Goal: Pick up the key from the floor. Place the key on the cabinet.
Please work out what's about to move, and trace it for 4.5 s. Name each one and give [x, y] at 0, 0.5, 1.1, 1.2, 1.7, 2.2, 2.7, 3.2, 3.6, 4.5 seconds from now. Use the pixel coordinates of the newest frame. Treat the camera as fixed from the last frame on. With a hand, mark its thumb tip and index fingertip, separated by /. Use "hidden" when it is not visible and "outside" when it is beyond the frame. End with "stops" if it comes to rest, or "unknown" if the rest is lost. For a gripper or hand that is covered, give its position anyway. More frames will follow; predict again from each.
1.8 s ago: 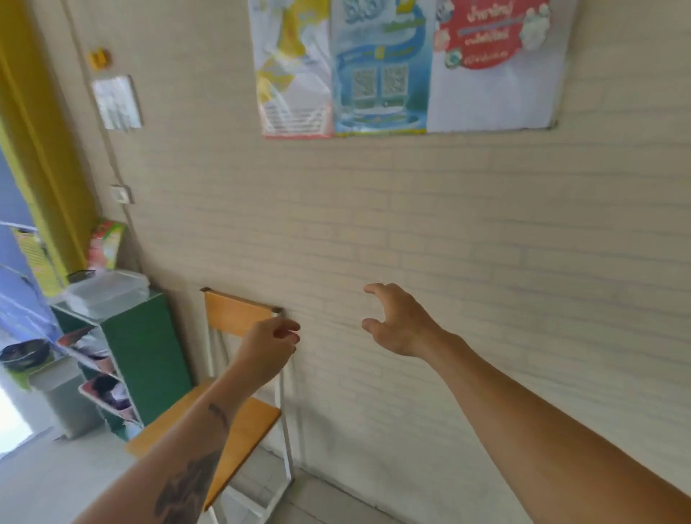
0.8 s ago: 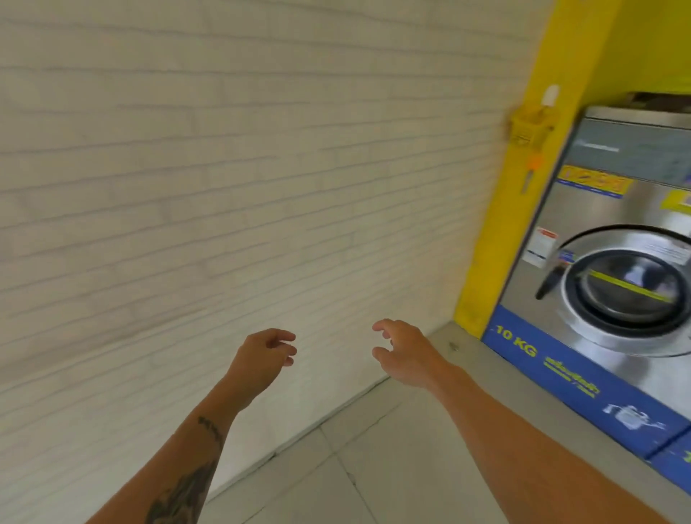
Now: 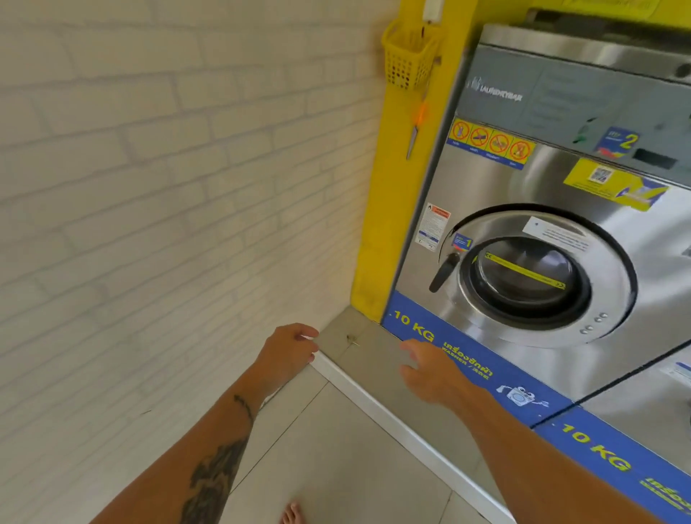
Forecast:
small metal key on a ring: [352, 339] [352, 339] [352, 339] [352, 339] [353, 342] [348, 336] [340, 328] [332, 288] [310, 292] hidden
left hand: [308, 347]/[318, 337] [348, 309]/[356, 306] [345, 332]/[350, 331] [345, 336]/[348, 333] [351, 344]/[356, 333] [343, 332]/[348, 334] [338, 331]/[341, 327] [330, 292]/[335, 287] [308, 303]/[313, 294] unknown
right hand: [404, 367]/[403, 346] [396, 322]/[396, 309] [370, 342]/[371, 330] [367, 346]/[369, 332] [365, 356]/[368, 341] [365, 358]/[368, 342] [361, 340]/[363, 331] [362, 297]/[359, 291] [362, 286]/[351, 274] unknown

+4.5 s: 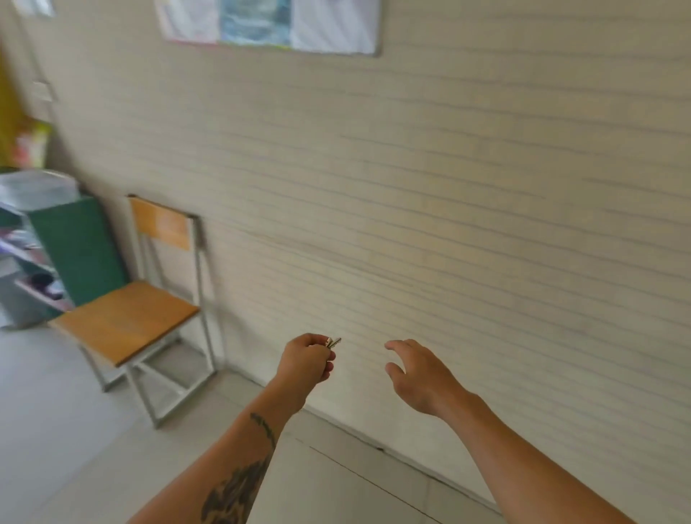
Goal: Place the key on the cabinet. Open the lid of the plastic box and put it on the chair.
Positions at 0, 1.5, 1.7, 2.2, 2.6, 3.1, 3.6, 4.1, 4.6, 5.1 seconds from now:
small metal key on a ring: [331, 345] outside outside outside outside outside [3, 188] [4, 192] outside outside
left hand: [310, 354]/[321, 345] outside outside outside outside outside outside outside/[2, 188] outside outside
right hand: [379, 357]/[377, 337] outside outside outside outside outside outside outside/[0, 173] outside/[3, 171] outside/[6, 175]

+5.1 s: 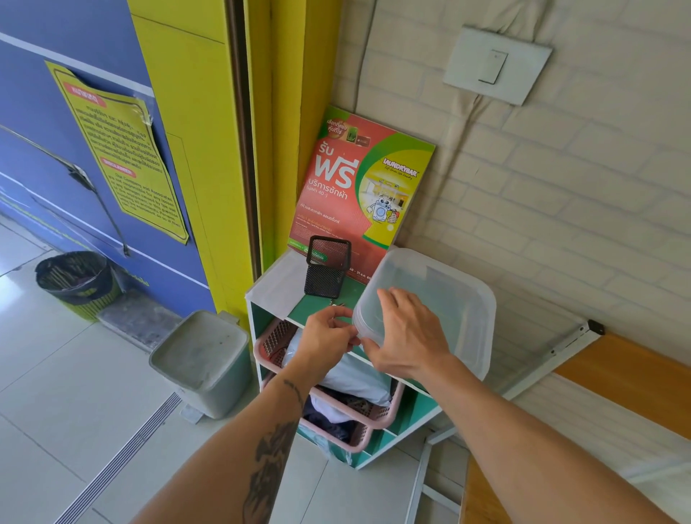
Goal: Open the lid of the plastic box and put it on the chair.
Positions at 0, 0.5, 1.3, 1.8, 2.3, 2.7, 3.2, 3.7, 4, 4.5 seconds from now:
clear plastic box lid: [426, 314] [428, 312] [429, 309] [429, 308] [424, 313] [424, 305] [450, 307] [571, 382] [622, 464] [541, 495]
left hand: [350, 333]/[354, 321] [354, 333]/[356, 321] [346, 322]/[352, 311] [368, 289]/[373, 285] [380, 292]/[390, 280] [385, 280]/[381, 263] [407, 288]/[410, 258] [559, 372]/[555, 326] [613, 456]/[606, 414] [528, 488]/[528, 453]
right hand: [364, 339]/[383, 299] [367, 340]/[383, 300] [376, 324]/[390, 301] [391, 318]/[399, 286] [467, 312]/[489, 294] [479, 307]/[499, 285] [509, 334]/[532, 307] [670, 435]/[682, 406] outside [590, 523]/[599, 503]

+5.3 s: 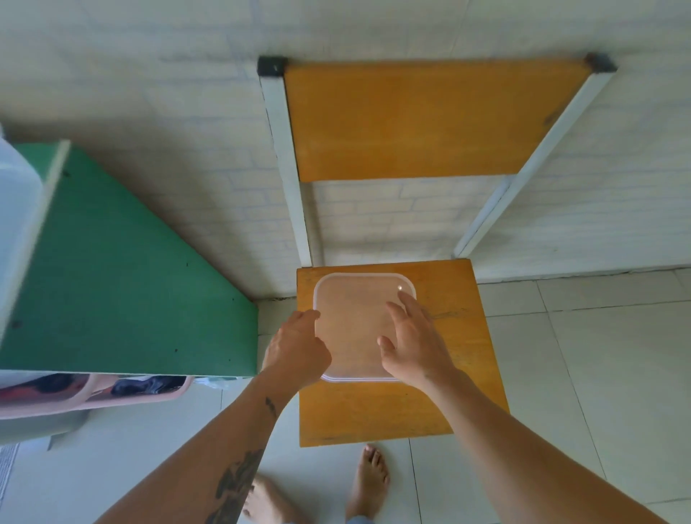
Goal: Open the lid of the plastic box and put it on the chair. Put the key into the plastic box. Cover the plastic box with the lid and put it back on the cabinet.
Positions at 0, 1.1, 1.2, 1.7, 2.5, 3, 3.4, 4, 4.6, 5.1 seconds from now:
left hand: [312, 337]/[320, 307] outside outside outside outside outside outside outside outside [271, 328]/[296, 302]
right hand: [377, 333]/[388, 294] outside outside outside outside outside outside outside outside [409, 348]/[406, 284]

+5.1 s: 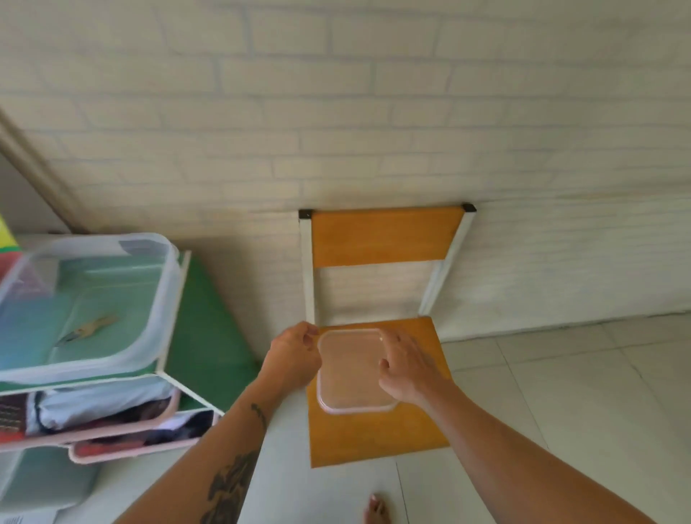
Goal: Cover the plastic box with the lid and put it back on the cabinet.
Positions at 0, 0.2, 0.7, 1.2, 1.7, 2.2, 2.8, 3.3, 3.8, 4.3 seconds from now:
clear plastic box lid: [356, 371] [356, 371] [357, 368] [361, 364] [374, 322] [297, 253] [87, 284] [78, 298] [85, 300] [96, 299]
left hand: [311, 344]/[322, 332] [325, 358]/[334, 345] [335, 382]/[325, 360] [334, 385]/[328, 357] [327, 346]/[326, 307] [232, 294]/[219, 244] outside outside [15, 282]/[12, 244] [50, 282]/[42, 245]
right hand: [384, 356]/[381, 322] [405, 375]/[400, 346] [385, 388]/[386, 357] [380, 392]/[393, 358] [405, 349]/[419, 312] [350, 283]/[356, 233] [128, 305]/[137, 265] [99, 320]/[111, 292] [92, 287]/[106, 241] [95, 286]/[124, 240]

